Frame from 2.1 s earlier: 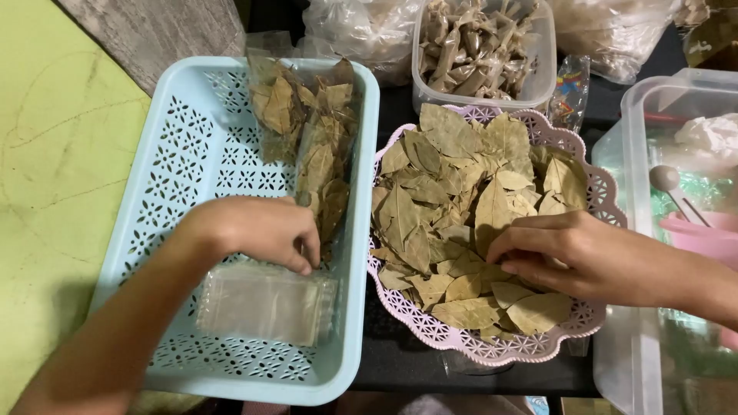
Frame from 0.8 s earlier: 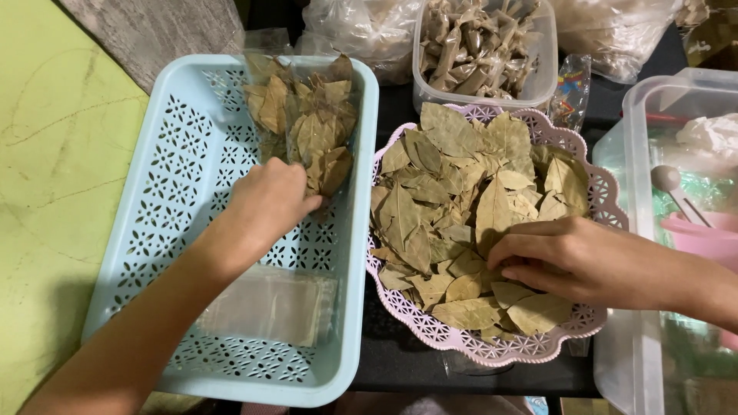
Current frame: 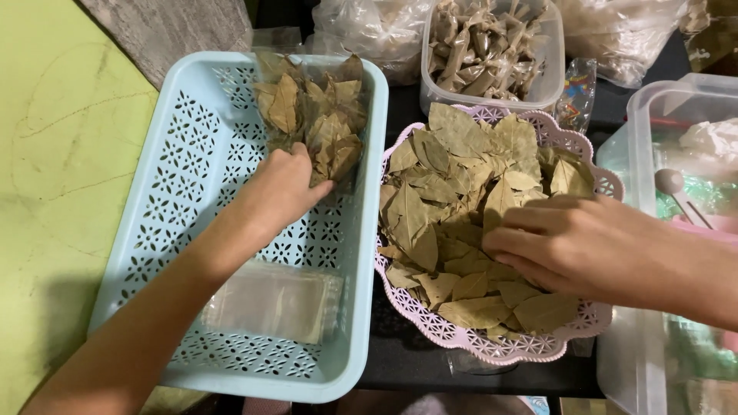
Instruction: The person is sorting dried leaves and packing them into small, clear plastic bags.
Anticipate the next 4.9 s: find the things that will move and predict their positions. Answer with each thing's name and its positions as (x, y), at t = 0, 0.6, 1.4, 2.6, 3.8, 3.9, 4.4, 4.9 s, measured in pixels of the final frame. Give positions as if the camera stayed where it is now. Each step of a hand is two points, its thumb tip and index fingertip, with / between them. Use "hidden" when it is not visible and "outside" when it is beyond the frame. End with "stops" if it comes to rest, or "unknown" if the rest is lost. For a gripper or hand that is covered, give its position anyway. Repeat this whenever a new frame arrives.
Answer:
clear packet filled with bay leaves: (332, 144) (333, 137) (334, 137) (337, 134) (341, 154) (329, 186) stops
left hand: (330, 186)/(300, 151) (328, 181)/(305, 146) (331, 176)/(310, 149) (334, 179)/(297, 126) (356, 203)/(339, 141) (391, 235)/(385, 175) (379, 300)/(391, 252) (303, 294)/(295, 258)
right hand: (507, 257)/(489, 242) (355, 88)/(345, 56) (340, 107)/(336, 94) (349, 96)/(331, 76) (508, 230)/(482, 209) (507, 245)/(500, 230) (450, 266)/(425, 250) (286, 280)/(271, 263)

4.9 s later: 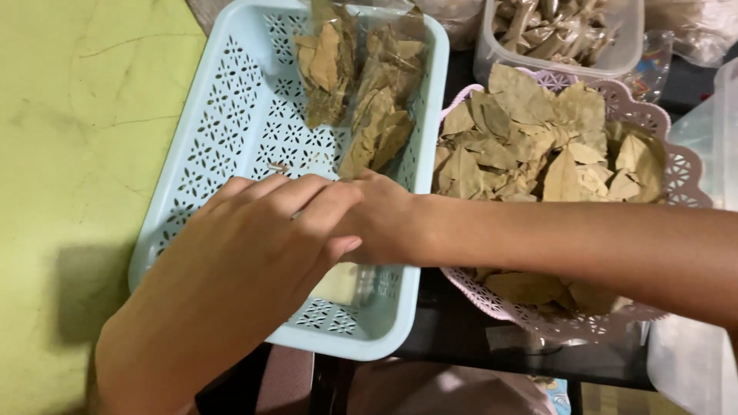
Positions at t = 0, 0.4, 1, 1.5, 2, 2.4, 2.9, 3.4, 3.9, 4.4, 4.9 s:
small clear plastic bag: (343, 282) (343, 282) (448, 262) (540, 245) (564, 256) (552, 265) (550, 259) (540, 261) (548, 259) (549, 259) (544, 256)
left hand: (348, 251)/(342, 213) (351, 252)/(346, 213) (387, 257)/(346, 156) (526, 251)/(513, 225) (551, 247)/(557, 192) (562, 260)/(561, 227) (549, 257)/(549, 229) (533, 263)/(546, 240) (537, 255)/(549, 227) (541, 262)/(545, 240) (544, 261)/(549, 226)
right hand: (318, 245)/(301, 227) (317, 236)/(310, 229) (353, 217)/(348, 207) (531, 189)/(522, 192) (566, 242)/(553, 209) (558, 251)/(553, 209) (586, 248)/(579, 198) (583, 265)/(579, 211) (597, 241)/(581, 212) (590, 245)/(570, 213) (602, 246)/(582, 234)

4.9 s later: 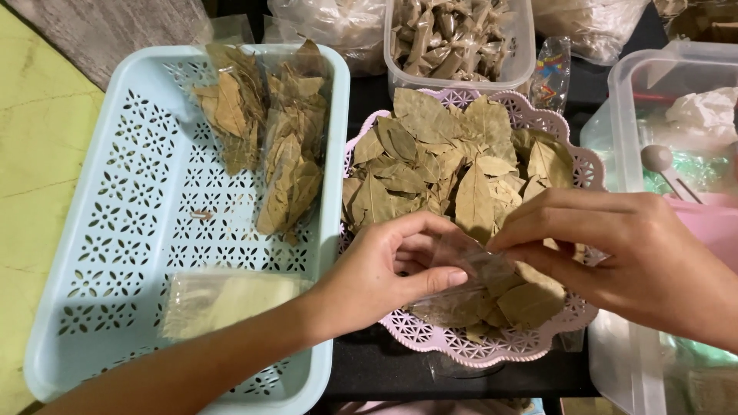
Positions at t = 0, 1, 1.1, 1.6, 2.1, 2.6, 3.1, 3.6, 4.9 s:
small clear plastic bag: (459, 277) (454, 278) (451, 275) (461, 256) (457, 259) (462, 255) (462, 260) (458, 265) (453, 256)
long dried bay leaf: (474, 202) (474, 202) (474, 202) (476, 199) (498, 199) (543, 165) (523, 194) (479, 247) (441, 270)
left hand: (461, 281)/(468, 243) (460, 286)/(466, 255) (454, 284)/(460, 255) (460, 286)/(461, 252) (459, 284)/(466, 250) (463, 291)/(465, 244) (462, 288)/(453, 250) (455, 263)/(452, 238) (442, 256)/(442, 238)
right hand: (515, 259)/(494, 250) (503, 277)/(491, 252) (504, 282)/(494, 260) (497, 234)/(464, 181) (501, 209)/(483, 187) (593, 137)/(629, 83) (563, 174)/(577, 121) (523, 228)/(515, 185) (517, 229)/(488, 185)

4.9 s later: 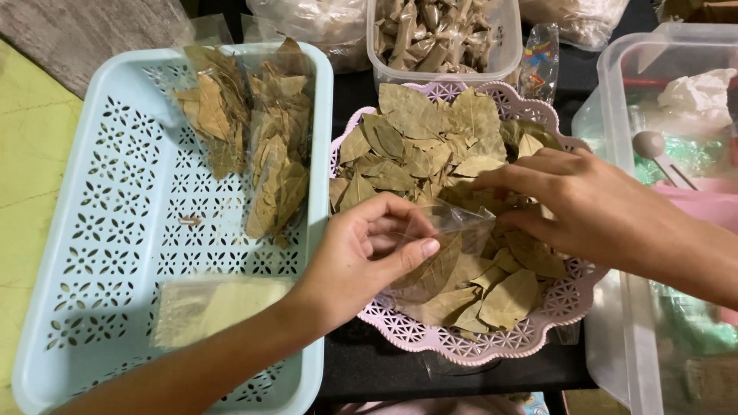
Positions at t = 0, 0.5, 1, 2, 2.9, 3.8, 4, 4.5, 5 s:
small clear plastic bag: (441, 254) (443, 251) (446, 255) (440, 271) (444, 258) stops
small dried bay leaf: (494, 202) (489, 187) (518, 163) (456, 240) hidden hidden hidden hidden hidden
broad pale bay leaf: hidden hidden (468, 187) (468, 187) (475, 180) (514, 128) (518, 129) (531, 139) (504, 170)
left hand: (430, 254)/(429, 236) (430, 258)/(426, 230) (437, 267)/(430, 238) (437, 267)/(434, 242) (430, 258)/(427, 230) stops
right hand: (507, 222)/(476, 179) (522, 185)/(507, 168) (557, 144)/(559, 127) (487, 252)/(471, 237) (502, 199)/(478, 165) (530, 139)/(527, 83) (537, 140)/(525, 96) (541, 134)/(552, 99) (524, 161)/(513, 164)

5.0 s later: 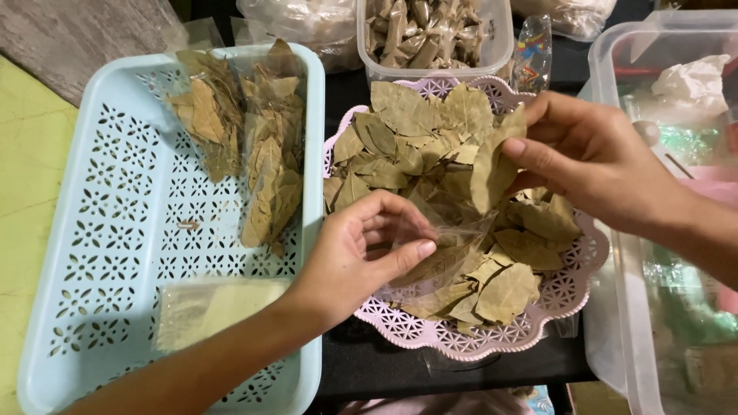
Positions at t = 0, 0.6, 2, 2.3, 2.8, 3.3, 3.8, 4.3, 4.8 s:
broad pale bay leaf: (496, 161) (491, 161) (482, 157) (482, 157) (521, 138) (570, 116) (487, 194) (449, 225) (437, 226)
left hand: (425, 256)/(421, 234) (430, 254)/(423, 232) (438, 265)/(435, 243) (437, 264)/(435, 242) (440, 262)/(435, 238) (439, 264)/(436, 238) (438, 260)/(431, 230) (431, 253)/(430, 233) (428, 244)/(422, 218)
right hand: (515, 152)/(505, 156) (506, 155)/(505, 135) (509, 142)/(489, 143) (509, 142)/(487, 146) (542, 133)/(561, 60) (588, 113)/(622, 48) (525, 201)/(551, 133) (499, 223)/(475, 204) (491, 224)/(449, 177)

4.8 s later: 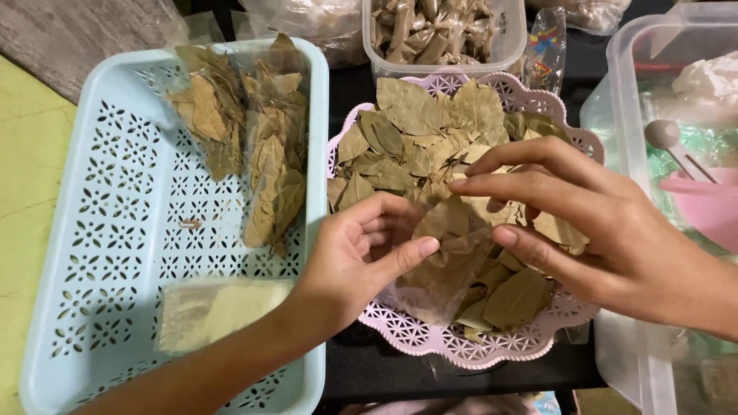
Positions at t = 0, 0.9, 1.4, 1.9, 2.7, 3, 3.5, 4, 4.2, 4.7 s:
small clear plastic bag: (443, 265) (447, 251) (446, 254) (446, 253) (449, 259) (450, 260) (452, 265) (452, 271) stops
narrow dried bay leaf: hidden hidden hidden (520, 192) (517, 202) (537, 170) (543, 155) (529, 189) (532, 178) (517, 191)
left hand: (433, 253)/(427, 225) (432, 252)/(428, 224) (431, 254)/(426, 224) (433, 256)/(430, 221) (436, 261)/(431, 225) (437, 260)/(431, 224) (438, 265)/(435, 232) (444, 266)/(440, 239) (444, 265)/(439, 234) (444, 267)/(437, 246)
right hand: (501, 235)/(457, 185) (532, 172)/(520, 159) (547, 196)/(533, 181) (542, 206)/(543, 188) (529, 216)/(526, 199) (559, 171)/(556, 105) (588, 137)/(614, 106) (558, 179)/(553, 173) (561, 165)/(575, 128) (555, 181)/(568, 147)

